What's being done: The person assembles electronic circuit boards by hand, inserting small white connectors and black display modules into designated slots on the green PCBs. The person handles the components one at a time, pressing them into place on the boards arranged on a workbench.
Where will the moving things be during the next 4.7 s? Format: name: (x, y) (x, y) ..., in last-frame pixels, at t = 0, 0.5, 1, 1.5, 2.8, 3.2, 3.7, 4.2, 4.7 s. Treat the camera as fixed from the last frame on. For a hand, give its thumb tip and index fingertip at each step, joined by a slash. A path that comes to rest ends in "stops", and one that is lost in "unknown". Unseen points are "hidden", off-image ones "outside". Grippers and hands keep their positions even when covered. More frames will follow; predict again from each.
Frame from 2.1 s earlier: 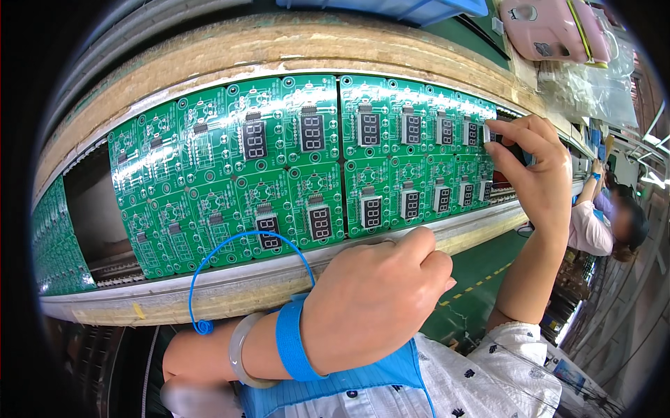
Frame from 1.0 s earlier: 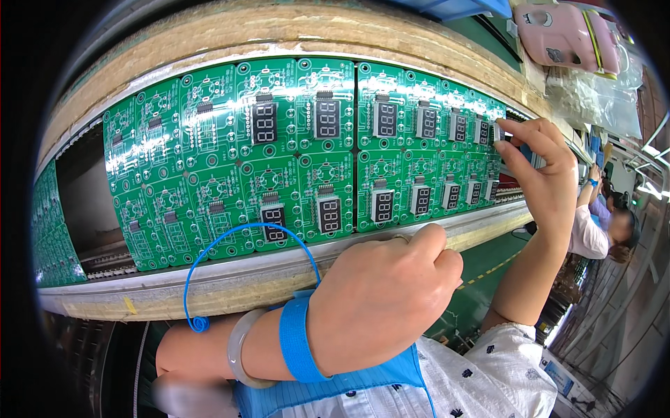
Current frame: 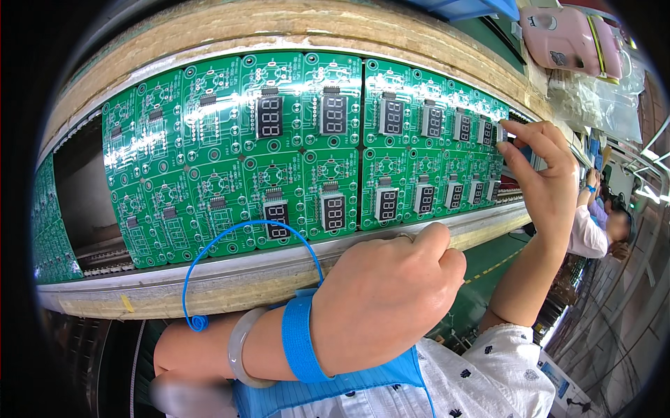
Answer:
small white connector: hidden hidden hidden hidden (496, 242) (493, 266) (491, 310) (487, 288) (502, 194)
left hand: (434, 292)/(432, 276) (435, 293)/(429, 279) (436, 293)/(429, 279) (440, 276)/(443, 256) (530, 267)/(497, 180) (502, 255)/(480, 202) (473, 311)/(483, 290) (477, 278)/(479, 268) (452, 283)/(462, 270)
right hand: (506, 148)/(507, 126) (506, 147)/(506, 125) (507, 149)/(508, 127) (506, 148)/(507, 126) (495, 230)/(513, 199) (472, 261)/(492, 245) (475, 315)/(490, 298) (477, 296)/(496, 295) (503, 200)/(510, 192)

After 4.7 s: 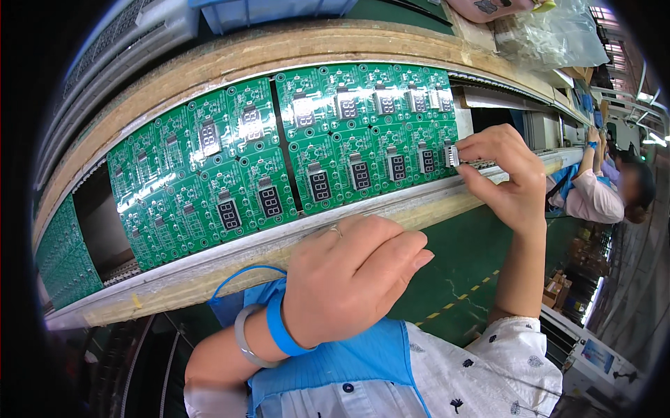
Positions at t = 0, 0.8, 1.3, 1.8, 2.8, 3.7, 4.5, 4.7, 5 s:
small white connector: hidden hidden hidden hidden hidden hidden (361, 115) (376, 146) (392, 170)
handful of small white connectors: hidden hidden hidden hidden outside (287, 98) (308, 135) (314, 144) (321, 158)
left hand: (414, 256)/(416, 240) (402, 259)/(407, 239) (401, 259)/(405, 241) (405, 255)/(405, 243) (243, 22)/outside (252, 35)/(321, 38) (362, 101)/(363, 127) (375, 118)/(366, 148) (388, 175)/(376, 176)
right hand: (467, 165)/(468, 154) (460, 164)/(458, 150) (459, 166)/(455, 145) (466, 157)/(461, 139) outside (320, 70)/outside (378, 136)/(384, 98) (393, 151)/(398, 129) (382, 192)/(403, 178)

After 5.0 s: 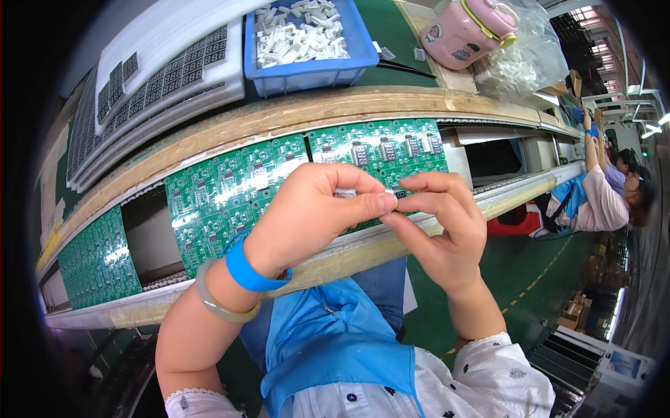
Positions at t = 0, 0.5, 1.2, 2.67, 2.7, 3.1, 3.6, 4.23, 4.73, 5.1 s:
small white connector: (390, 194) (398, 201) (427, 139) (394, 148) (394, 148) (394, 148) (410, 146) (404, 149) stops
handful of small white connectors: (344, 193) (350, 206) (345, 196) (364, 195) (364, 195) (356, 193) (334, 174) hidden hidden hidden
left hand: (392, 203)/(385, 205) (392, 217)/(389, 215) (387, 197)/(383, 206) (399, 203)/(387, 212) (399, 203)/(387, 212) (394, 199)/(387, 206) (381, 182)/(376, 176) (389, 160)/(388, 139) (391, 155)/(389, 138) (387, 152)/(384, 137)
right hand: (389, 216)/(402, 203) (407, 217)/(413, 204) (437, 154)/(434, 136) (420, 153)/(418, 146) (419, 153)/(418, 146) (419, 155)/(418, 149) (457, 147)/(460, 141) (462, 167)/(467, 160) stops

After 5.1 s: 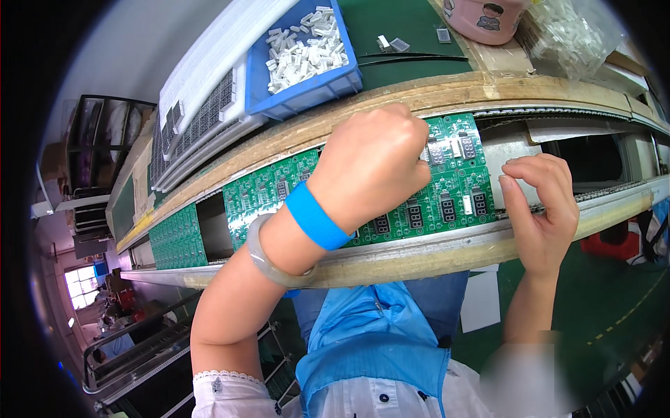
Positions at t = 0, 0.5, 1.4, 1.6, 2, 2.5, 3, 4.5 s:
small white connector: hidden hidden hidden hidden (415, 290) (429, 284) (430, 295) (432, 212)
handful of small white connectors: hidden hidden (396, 253) (397, 290) (404, 297) (377, 283) (385, 283) hidden
left hand: (411, 158)/(410, 141) (409, 157)/(406, 140) (406, 195)/(439, 206) (387, 241)/(436, 245) (384, 254)/(432, 252) (417, 289)/(426, 273) (423, 301)/(430, 279) (425, 226)/(428, 198)
right hand: (506, 178)/(511, 170) (503, 180)/(509, 171) (456, 257)/(460, 238) (421, 302)/(420, 280) (425, 298)/(418, 285) (432, 295)/(436, 278) (426, 315)/(429, 300) (480, 238)/(487, 226)

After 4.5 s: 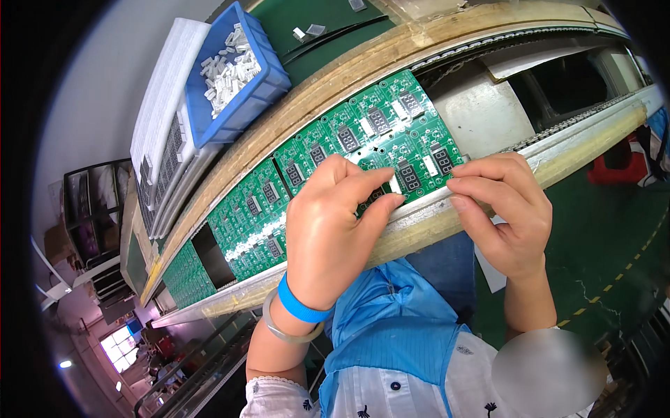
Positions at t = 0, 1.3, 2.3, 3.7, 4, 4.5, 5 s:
small white connector: hidden hidden (357, 236) (338, 181) (338, 149) (341, 148) (343, 147)
left hand: (393, 201)/(387, 172) (361, 233)/(402, 220) (329, 247)/(346, 229) (334, 205)/(329, 178) (331, 163)/(325, 147) stops
right hand: (456, 198)/(457, 183) (416, 285)/(412, 260) (368, 247)/(353, 230) (378, 222)/(370, 163) (394, 202)/(395, 140) (397, 202)/(402, 131) (400, 195)/(408, 126)

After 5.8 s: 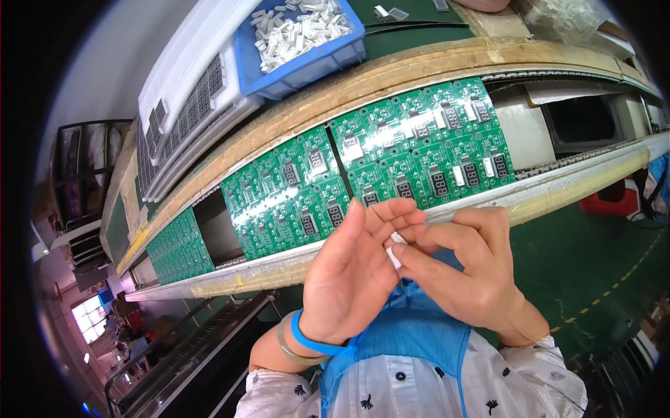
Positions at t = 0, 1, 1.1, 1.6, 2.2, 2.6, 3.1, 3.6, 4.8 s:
small white connector: (394, 256) (405, 264) (419, 259) (437, 258) (444, 274) (421, 215) (422, 189) (421, 185) (425, 193)
handful of small white connectors: (398, 238) (411, 251) (401, 252) hidden hidden hidden hidden hidden (408, 289)
left hand: (334, 199)/(411, 200) (335, 213)/(420, 198) (357, 227)/(416, 199) (422, 265)/(434, 242) (434, 291)/(440, 253) (410, 229)/(411, 197) (415, 207)/(415, 178) (415, 204)/(413, 177) (333, 240)/(414, 215)
right hand: (416, 275)/(405, 249) (423, 274)/(416, 260) (431, 267)/(429, 245) (445, 269)/(443, 248) (457, 271)/(440, 269) (472, 237)/(478, 218) (487, 203)/(493, 189) (487, 203)/(495, 192) (413, 294)/(412, 270)

